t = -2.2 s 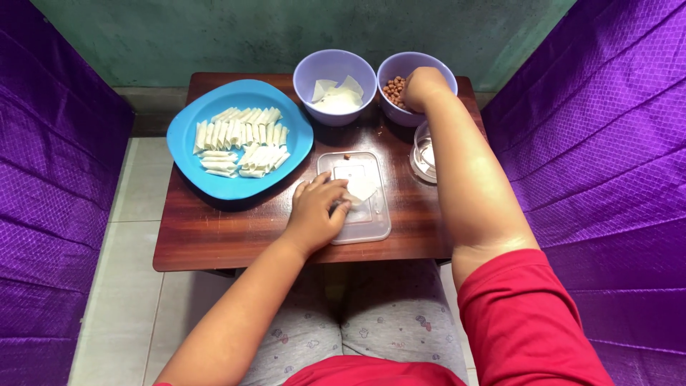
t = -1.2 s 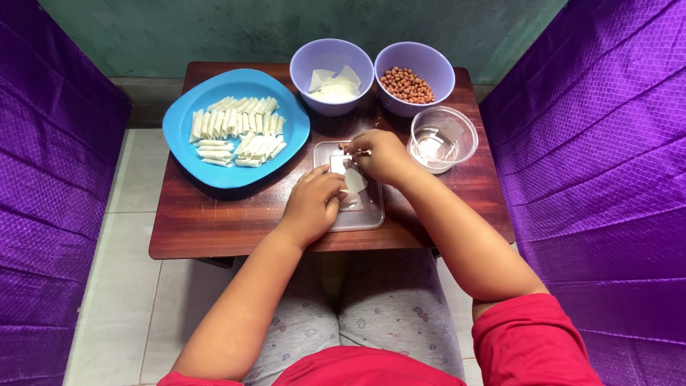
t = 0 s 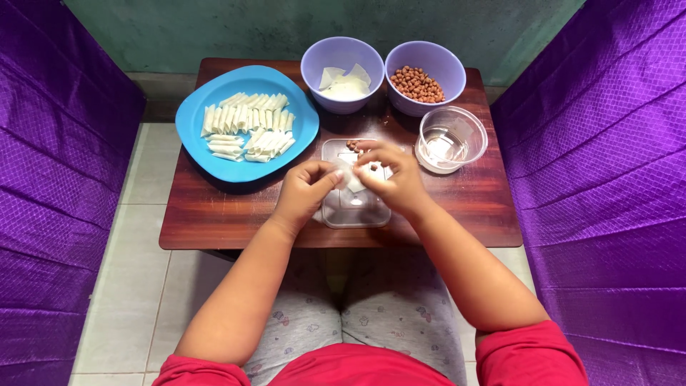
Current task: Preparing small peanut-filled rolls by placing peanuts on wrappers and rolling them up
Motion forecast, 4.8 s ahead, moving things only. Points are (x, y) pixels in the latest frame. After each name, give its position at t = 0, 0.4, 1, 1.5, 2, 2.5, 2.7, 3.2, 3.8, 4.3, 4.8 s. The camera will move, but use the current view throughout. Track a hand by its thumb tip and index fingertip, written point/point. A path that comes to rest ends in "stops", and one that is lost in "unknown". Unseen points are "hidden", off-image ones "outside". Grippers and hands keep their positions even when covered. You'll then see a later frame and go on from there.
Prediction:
left hand: (341, 173)/(342, 170) (345, 187)/(346, 179) (341, 182)/(343, 174) (343, 180)/(345, 171) (337, 177)/(341, 173) (343, 187)/(342, 168) (343, 183)/(345, 167) (341, 182)/(346, 173) (338, 176)/(347, 171) (341, 179)/(348, 174) (345, 184)/(348, 173)
right hand: (353, 174)/(356, 166) (354, 174)/(359, 162) (345, 186)/(347, 183) (345, 187)/(348, 182) (346, 188)/(348, 185) (346, 187)/(348, 185) (345, 188)/(348, 184) (343, 190)/(348, 188) (344, 187)/(349, 185) stops

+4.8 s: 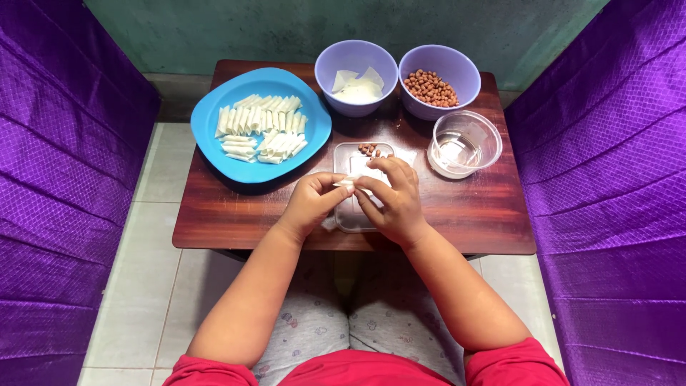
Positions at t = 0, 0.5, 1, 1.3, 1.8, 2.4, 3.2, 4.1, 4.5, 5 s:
small white pastry wrapper: (347, 184) (350, 184) (354, 181) (355, 180) (351, 182) (350, 188) (350, 188) (350, 184) (335, 173) (298, 142)
left hand: (354, 188)/(356, 177) (346, 182)/(350, 177) (349, 185)/(350, 179) (349, 183)/(351, 179) (346, 175)/(351, 177) (363, 201)/(361, 183) (356, 189)/(355, 191) (348, 183)/(347, 175) (279, 171)/(277, 165) (261, 171)/(258, 163)
right hand: (355, 189)/(358, 185) (355, 192)/(356, 191) (351, 191)/(355, 191) (352, 194)/(356, 193) (353, 191)/(357, 190) (356, 185)/(364, 185) (354, 196)/(356, 186) (355, 191)/(357, 185) (344, 177)/(345, 176) (303, 141)/(306, 140)

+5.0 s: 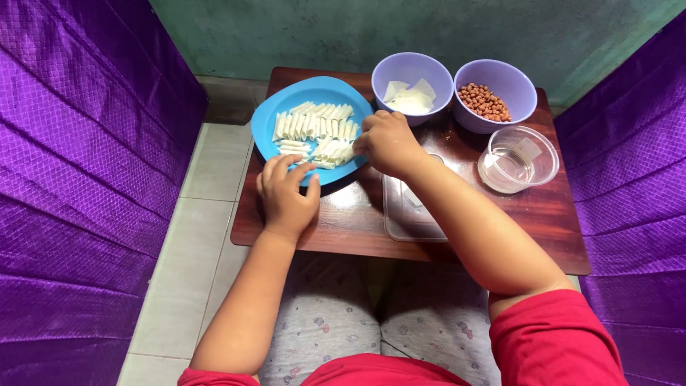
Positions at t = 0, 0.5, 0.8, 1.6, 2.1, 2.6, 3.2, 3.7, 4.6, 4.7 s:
left hand: (315, 177)/(314, 170) (325, 185)/(322, 176) (316, 182)/(317, 177) (342, 189)/(342, 183) (420, 200)/(412, 186) (416, 197)/(410, 193) (402, 194)/(405, 194) (400, 197)/(404, 194) (399, 198)/(405, 191) (392, 191)/(398, 186)
right hand: (356, 150)/(359, 149) (346, 156)/(352, 155) (347, 156)/(349, 155) (432, 195)/(433, 187) (428, 190)/(425, 183) (436, 185)/(438, 180) (429, 189)/(430, 186) (418, 200)/(420, 196) stops

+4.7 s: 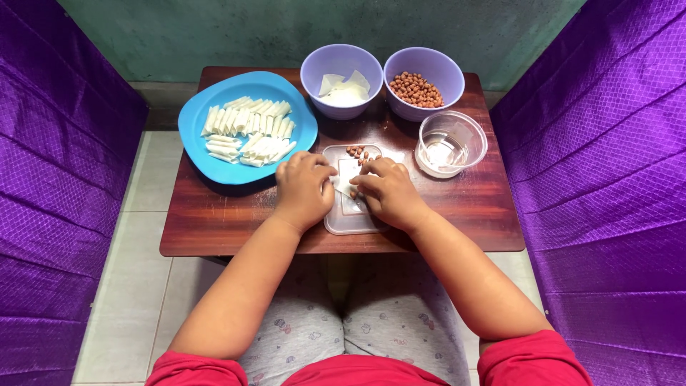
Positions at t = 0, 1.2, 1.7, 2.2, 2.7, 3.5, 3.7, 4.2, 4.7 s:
left hand: (328, 183)/(334, 177) (329, 180)/(327, 180) (334, 182)/(331, 183) (335, 181)/(332, 183) (345, 197)/(347, 188) (347, 199)/(351, 187) (347, 200)/(351, 186) (348, 200)/(354, 184) (348, 201)/(357, 181)
right hand: (359, 189)/(354, 186) (353, 199)/(355, 192) (353, 198)/(355, 192) (354, 192)/(355, 190) (360, 191)/(362, 186) (357, 203)/(360, 197) (354, 199)/(358, 195) stops

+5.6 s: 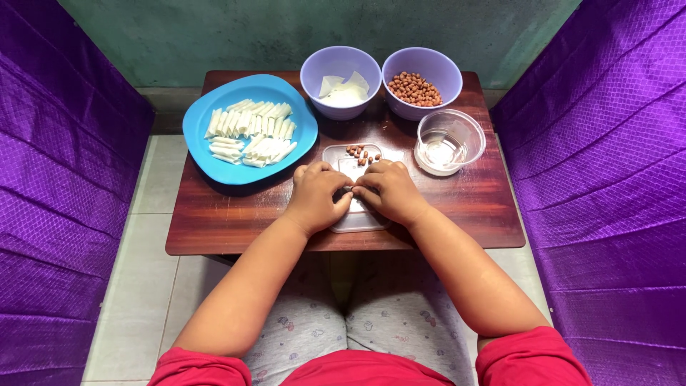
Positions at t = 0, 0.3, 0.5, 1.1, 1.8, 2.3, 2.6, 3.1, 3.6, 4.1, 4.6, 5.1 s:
small white pastry wrapper: (353, 188) (354, 189) (353, 188) (355, 187) (353, 189) (351, 190) (349, 191) (349, 190) (349, 189) (351, 186) (348, 185) (365, 151)
left hand: (350, 197)/(352, 186) (350, 192)/(351, 189) (352, 196)/(351, 191) (351, 191)/(349, 190) (350, 196)/(349, 190) (349, 196)/(346, 189) (348, 200)/(349, 191) (348, 197)/(345, 191) (349, 197)/(344, 191) (347, 192)/(346, 188) (347, 192)/(347, 183) (360, 164)/(368, 153)
right hand: (353, 191)/(357, 188) (354, 196)/(356, 189) (354, 191)/(357, 188) (357, 190)/(357, 183) (355, 195)/(358, 190) (354, 196)/(357, 190) (353, 196)/(356, 189) (353, 192)/(357, 189) (353, 194)/(356, 188) (354, 194)/(356, 184) (352, 190)/(356, 185) (368, 157)/(371, 155)

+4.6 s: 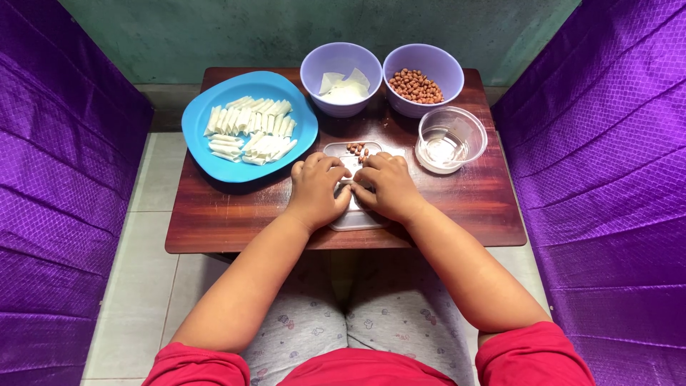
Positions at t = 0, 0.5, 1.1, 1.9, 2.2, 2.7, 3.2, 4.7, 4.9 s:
small white pastry wrapper: (348, 182) (366, 148) (361, 135) stops
left hand: (348, 189)/(348, 180) (361, 161)/(369, 150) (364, 137)/(369, 129) (358, 145)/(361, 123) (358, 146)/(361, 123) (359, 146)/(358, 123) (359, 151)/(357, 123) (354, 146)/(352, 123) (353, 144)/(352, 121)
right hand: (352, 187)/(357, 182) (368, 155)/(372, 153) (364, 141)/(369, 136) (367, 141)/(367, 123) (368, 144)/(372, 132) (365, 138)/(364, 135) (367, 142)/(369, 128) (358, 147)/(363, 141) (359, 147)/(364, 143)

